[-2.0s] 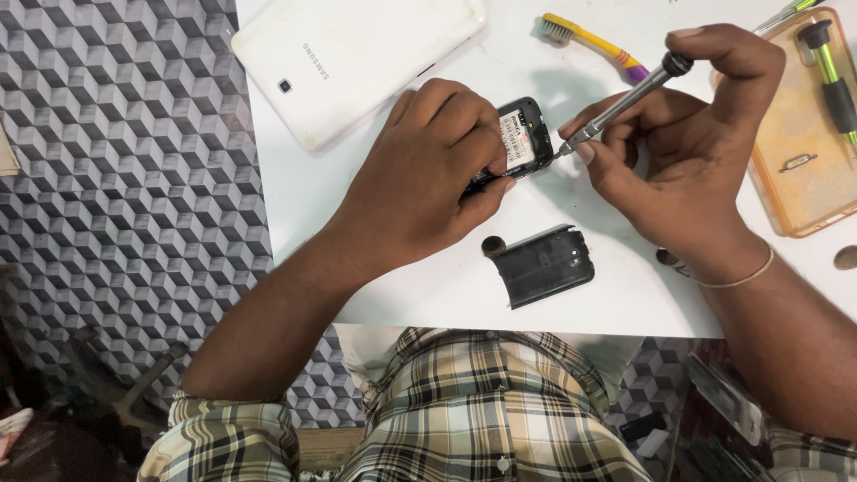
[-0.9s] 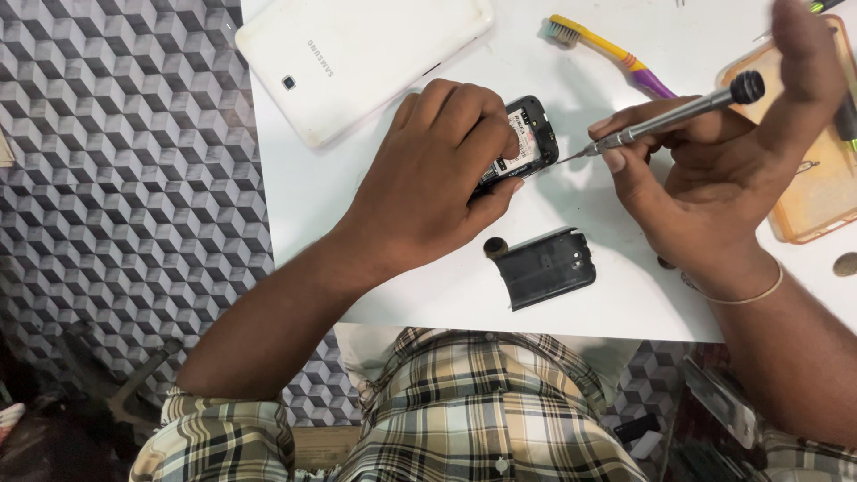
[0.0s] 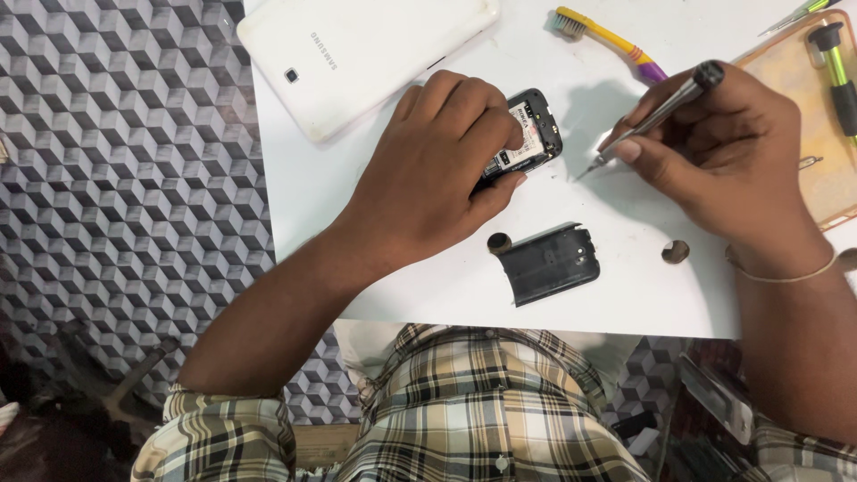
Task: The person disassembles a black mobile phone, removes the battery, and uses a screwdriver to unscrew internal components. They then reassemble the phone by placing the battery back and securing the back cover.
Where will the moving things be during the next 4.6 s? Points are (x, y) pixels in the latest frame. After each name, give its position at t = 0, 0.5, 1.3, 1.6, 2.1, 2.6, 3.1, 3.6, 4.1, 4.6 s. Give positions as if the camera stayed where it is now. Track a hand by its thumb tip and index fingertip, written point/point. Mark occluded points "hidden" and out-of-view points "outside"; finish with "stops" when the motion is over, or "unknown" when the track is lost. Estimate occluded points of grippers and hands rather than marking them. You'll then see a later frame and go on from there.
silver precision screwdriver: (649, 122) (639, 125) (640, 125) (654, 104) (585, 180) (586, 180) (596, 177) (585, 176) (590, 174) (630, 140)
tiny screw: (576, 181) (560, 173) (556, 177) (558, 156) (531, 222) (531, 222) (531, 222) (526, 218) (527, 221) (545, 199)
right hand: (623, 144)/(637, 118) (615, 142)/(634, 115) (617, 139)/(636, 114) (623, 118)/(648, 92) (573, 202)/(579, 181) (575, 205)/(584, 184) (579, 199)/(591, 182) (573, 198)/(578, 176) (578, 196)/(585, 174) (616, 155)/(634, 134)

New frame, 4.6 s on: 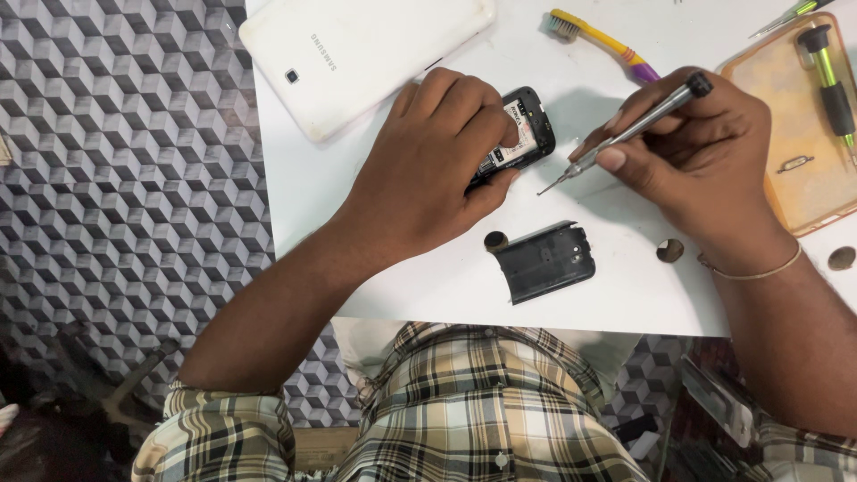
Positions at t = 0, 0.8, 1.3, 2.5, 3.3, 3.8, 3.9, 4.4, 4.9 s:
silver precision screwdriver: (624, 137) (646, 98) (644, 96) (646, 100) (651, 100) (646, 102) stops
tiny screw: (538, 194) (557, 150) (557, 145) (559, 151) (559, 154) (556, 155) (556, 155) (556, 155) hidden
left hand: (510, 181)/(504, 142) (514, 188)/(507, 151) (513, 189)/(509, 150) (512, 188)/(508, 148) (515, 187)/(508, 151) (515, 187)/(508, 148) (515, 188)/(508, 150) (515, 189)/(512, 155) (520, 198)/(528, 168)
right hand: (610, 151)/(628, 130) (618, 111)/(640, 86) (612, 110)/(634, 88) (618, 110)/(642, 91) (623, 110)/(649, 93) (620, 110)/(646, 90) stops

